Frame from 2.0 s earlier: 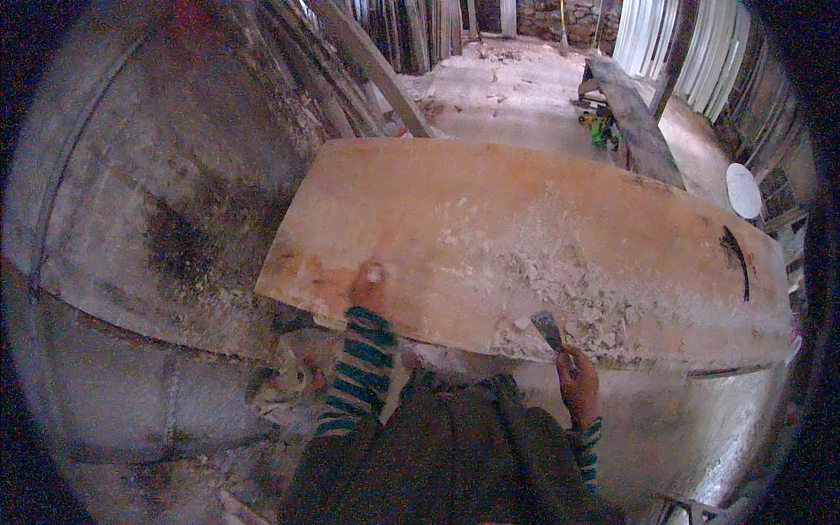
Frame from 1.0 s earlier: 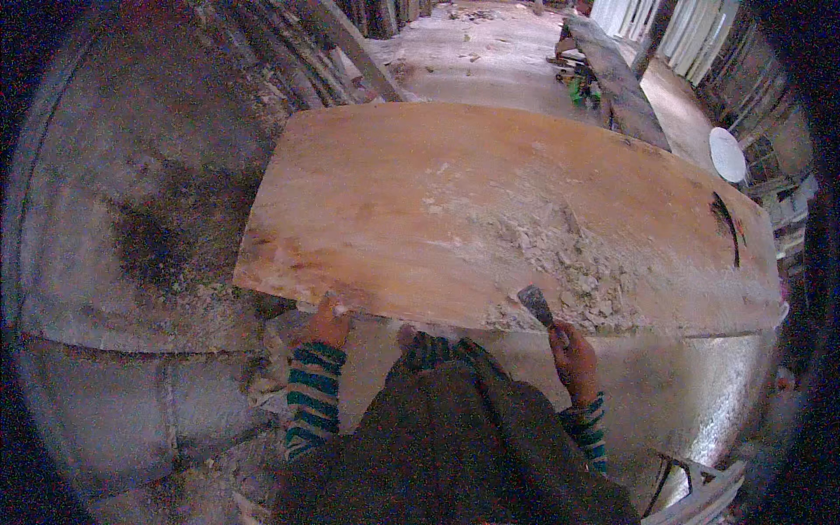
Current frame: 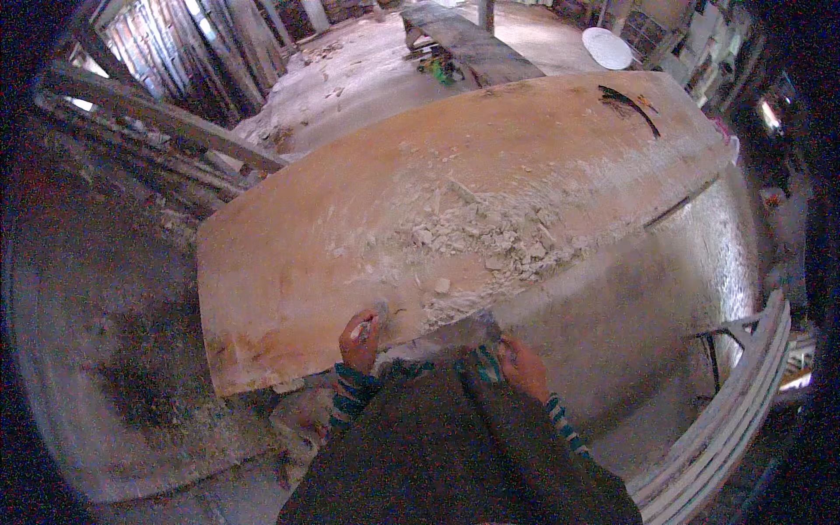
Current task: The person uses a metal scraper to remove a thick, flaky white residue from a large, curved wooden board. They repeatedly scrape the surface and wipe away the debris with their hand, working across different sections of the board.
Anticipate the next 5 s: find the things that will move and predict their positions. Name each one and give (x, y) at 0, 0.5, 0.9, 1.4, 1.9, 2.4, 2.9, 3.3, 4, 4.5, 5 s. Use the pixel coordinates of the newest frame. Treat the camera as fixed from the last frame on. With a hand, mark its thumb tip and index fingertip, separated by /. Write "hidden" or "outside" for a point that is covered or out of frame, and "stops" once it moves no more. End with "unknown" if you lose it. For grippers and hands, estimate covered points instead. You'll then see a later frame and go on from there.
metal scraper: (492, 331) (443, 348) (431, 344) (441, 333) (452, 333) (476, 318) (472, 282) (478, 339) (477, 318) (512, 277) (482, 329)
left hand: (375, 321)/(372, 315) (369, 331)/(367, 316) (369, 336)/(370, 327) (368, 349)/(372, 335) (371, 351)/(377, 336) (373, 343)/(377, 330) (368, 342)/(371, 331) stops
right hand: (500, 352)/(507, 339) (436, 376)/(447, 363) (415, 371)/(429, 357) (419, 358)/(437, 348) (441, 349)/(454, 341) (470, 337)/(486, 339) (466, 293)/(479, 295) (472, 358)/(484, 359) (471, 335)/(479, 338) (504, 283)/(517, 288) (466, 343)/(478, 347)

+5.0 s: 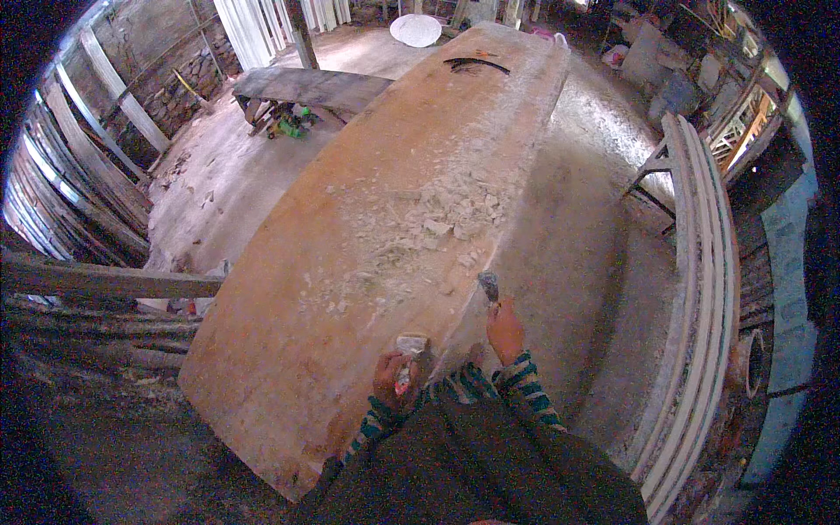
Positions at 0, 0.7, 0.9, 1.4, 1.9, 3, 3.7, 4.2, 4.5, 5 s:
metal scraper: (491, 289) (494, 262) (498, 256) (496, 258) (502, 227) (528, 224) (542, 244) (514, 253) (502, 247) (530, 255)
small paintbrush: (408, 358) (410, 356) (407, 357) (408, 355) (405, 356) (437, 305) (485, 158) (330, 351) (403, 244) (350, 272)
left hand: (413, 366)/(406, 356) (420, 373)/(409, 356) (420, 371)/(408, 357) (416, 367)/(404, 355) (415, 367)/(404, 356) (442, 308)/(435, 298) (499, 160)/(497, 149) (339, 348)/(329, 346) (412, 244)/(400, 250) (361, 271)/(354, 268)
right hand: (489, 306)/(497, 304) (490, 281)/(496, 273) (501, 270)/(509, 264) (498, 274)/(505, 273) (498, 233)/(503, 228) (540, 230)/(542, 226) (556, 260)/(554, 258) (533, 264)/(531, 260) (522, 256)/(522, 252) (547, 269)/(545, 267)

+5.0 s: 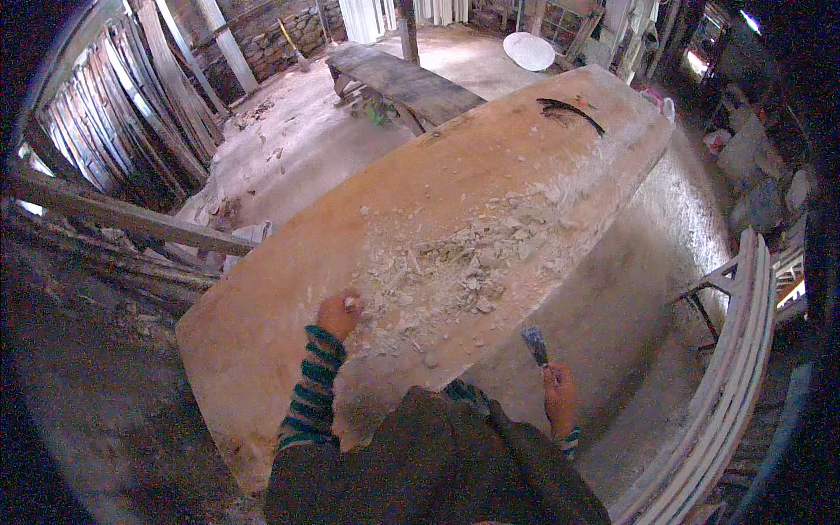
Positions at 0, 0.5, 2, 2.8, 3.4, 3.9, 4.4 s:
metal scraper: (537, 349) (544, 312) (590, 257) (586, 249) (603, 264) (597, 255) (590, 258)
small paintbrush: (353, 301) (476, 238) (458, 290) (458, 218) (445, 217) (541, 184) (506, 265)
left hand: (363, 304)/(359, 297) (485, 243)/(478, 242) (455, 296)/(448, 291) (470, 220)/(459, 219) (466, 218)/(459, 214) (543, 188)/(541, 184) (501, 264)/(493, 262)
right hand: (547, 371)/(548, 367) (558, 331)/(558, 327) (606, 273)/(604, 271) (606, 267)/(605, 265) (618, 282)/(617, 279) (612, 274)/(610, 271) (606, 275)/(604, 272)

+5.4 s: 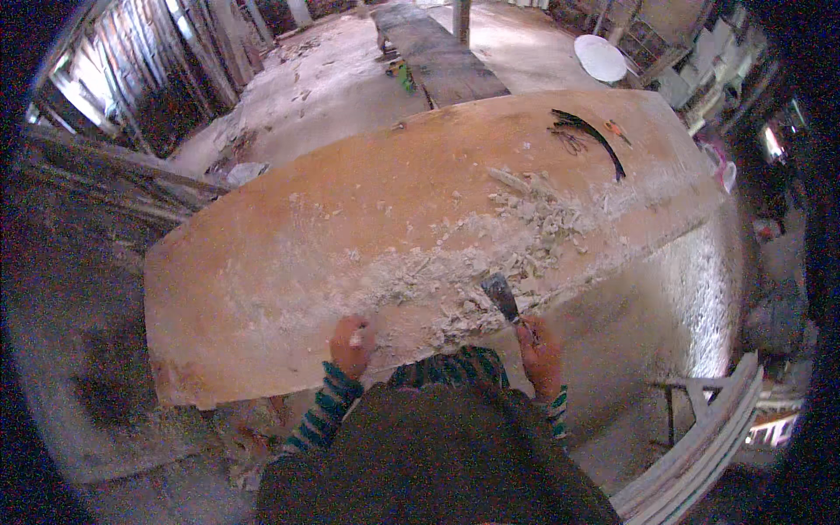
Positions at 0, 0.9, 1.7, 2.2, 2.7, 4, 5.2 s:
metal scraper: (504, 299) (631, 254) (591, 271) (610, 274) (641, 259) (637, 251) (596, 214)
small paintbrush: (360, 335) (590, 226) (542, 260) (445, 314) (580, 231) (487, 189) (544, 203)
left hand: (373, 332)/(369, 324) (594, 233)/(589, 222) (541, 271)/(535, 254) (461, 309)/(449, 306) (589, 237)/(577, 226) (509, 205)/(508, 193) (550, 205)/(546, 203)
right hand: (522, 329)/(527, 320) (635, 278)/(633, 273) (605, 287)/(604, 280) (621, 295)/(620, 286) (645, 284)/(643, 278) (645, 278)/(644, 275) (595, 171)/(594, 163)

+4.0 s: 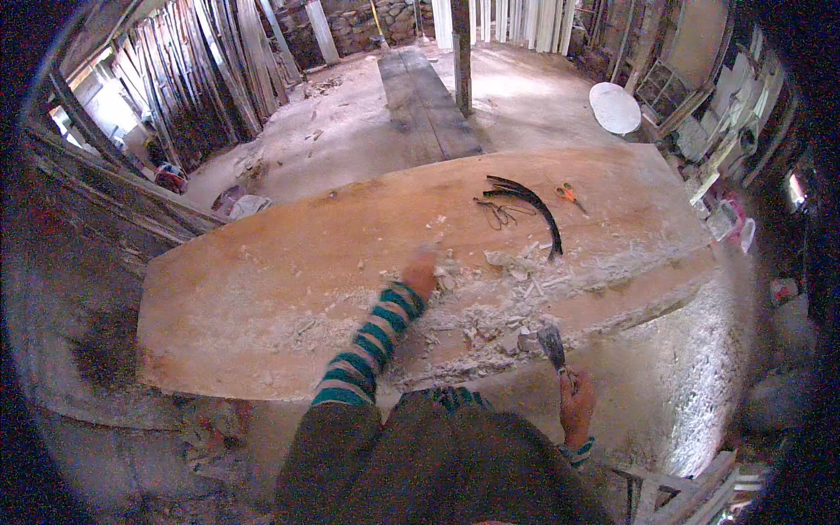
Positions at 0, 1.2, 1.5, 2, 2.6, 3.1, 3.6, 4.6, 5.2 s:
metal scraper: (554, 350) (512, 302) (512, 302) (512, 302) (512, 302) (512, 302) (512, 302) (511, 297) (517, 284)
small paintbrush: (430, 259) (469, 281) (463, 284) (467, 286) (463, 295) (467, 289) (469, 286) (465, 287) (353, 351)
bunch of black strips and wires: (529, 199) (544, 198) (531, 202) (490, 206) (491, 154) (509, 171) stops
orange-handled scissors: (570, 197) (570, 197) (570, 197) (570, 197) (570, 197) (558, 159) (544, 160) (515, 164) (515, 164)
left hand: (451, 276)/(453, 265) (474, 285)/(472, 282) (467, 285)/(464, 285) (471, 286)/(468, 285) (466, 295)/(463, 294) (468, 292)/(463, 293) (474, 290)/(469, 287) (468, 289)/(464, 287) (355, 352)/(353, 345)
right hand: (569, 380)/(574, 376) (551, 250)/(554, 240) (544, 230)/(548, 221) (495, 231)/(500, 212) (503, 172)/(500, 168) (544, 182)/(541, 167) (568, 211)/(567, 200) (509, 326)/(500, 316) (526, 303)/(522, 285)

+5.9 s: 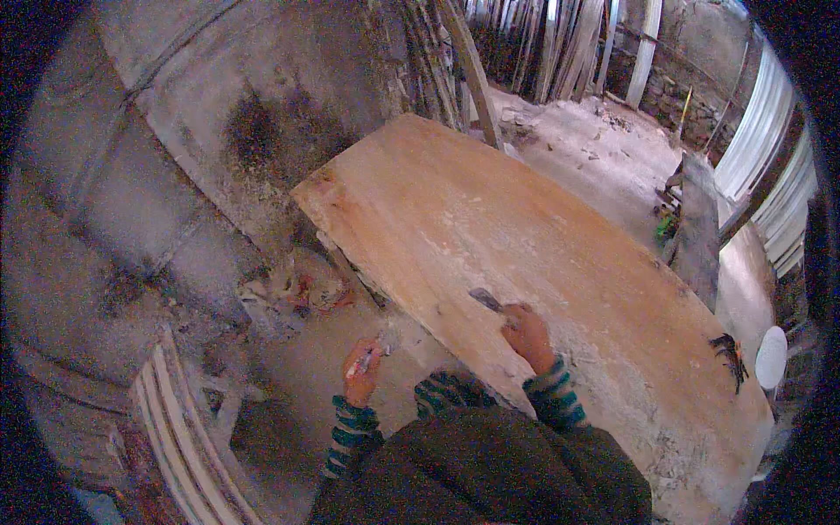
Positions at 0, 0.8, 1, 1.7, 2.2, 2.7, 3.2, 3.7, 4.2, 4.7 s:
metal scraper: (490, 302) (512, 323) (446, 314) (428, 296) (419, 294) (453, 244) (465, 205) (432, 294) (483, 225) (483, 217)
small paintbrush: (378, 349) (401, 243) (404, 240) (407, 250) (406, 256) (402, 267) (403, 272) (398, 281) (401, 276) (398, 269)
left hand: (379, 349)/(379, 344) (400, 247)/(402, 245) (407, 243)/(408, 242) (404, 252)/(406, 249) (402, 256)/(405, 253) (398, 268)/(389, 267) (397, 274)/(392, 274) (394, 280)/(392, 278) (394, 276)/(396, 271) (390, 267)/(396, 262)
right hand: (505, 328)/(501, 309) (510, 362)/(521, 348) (440, 349)/(453, 340) (418, 323)/(427, 322) (409, 323)/(419, 324) (447, 268)/(456, 267) (461, 229)/(472, 227) (418, 325)/(430, 323) (484, 249)/(492, 251) (477, 248)/(487, 243)

